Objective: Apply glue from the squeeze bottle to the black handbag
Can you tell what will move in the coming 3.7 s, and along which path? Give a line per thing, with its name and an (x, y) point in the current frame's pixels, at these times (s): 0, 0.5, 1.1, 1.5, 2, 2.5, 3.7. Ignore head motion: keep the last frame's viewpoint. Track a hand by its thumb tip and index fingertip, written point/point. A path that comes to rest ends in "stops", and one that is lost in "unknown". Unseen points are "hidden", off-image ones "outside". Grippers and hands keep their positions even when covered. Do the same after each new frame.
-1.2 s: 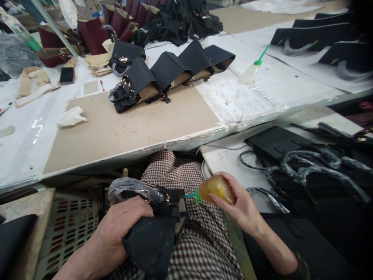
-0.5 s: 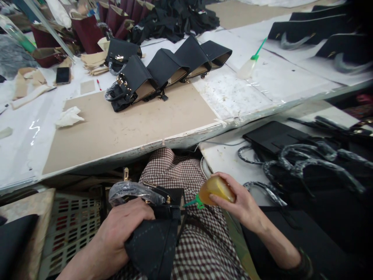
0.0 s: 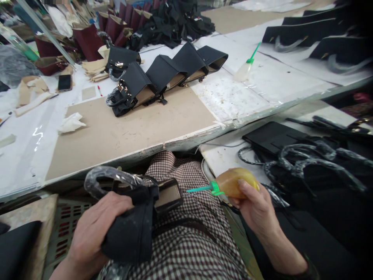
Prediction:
black handbag with gold clasp: (137, 214) (155, 205) (156, 203) (157, 203) (158, 205) (160, 209) (161, 211)
amber glue squeeze bottle with green nozzle: (233, 184) (220, 179) (210, 175) (209, 177) (211, 189) (218, 195) (220, 195)
left hand: (126, 222)/(134, 217) (147, 222)/(163, 217) (149, 218)/(161, 217) (150, 217)/(163, 214) (149, 217)/(159, 217) (151, 221)/(160, 225) (152, 221)/(161, 225)
right hand: (239, 178)/(234, 176) (219, 178)/(223, 168) (207, 173)/(210, 165) (207, 171)/(208, 169) (209, 183)/(206, 181) (216, 189)/(213, 184) (217, 188)/(215, 183)

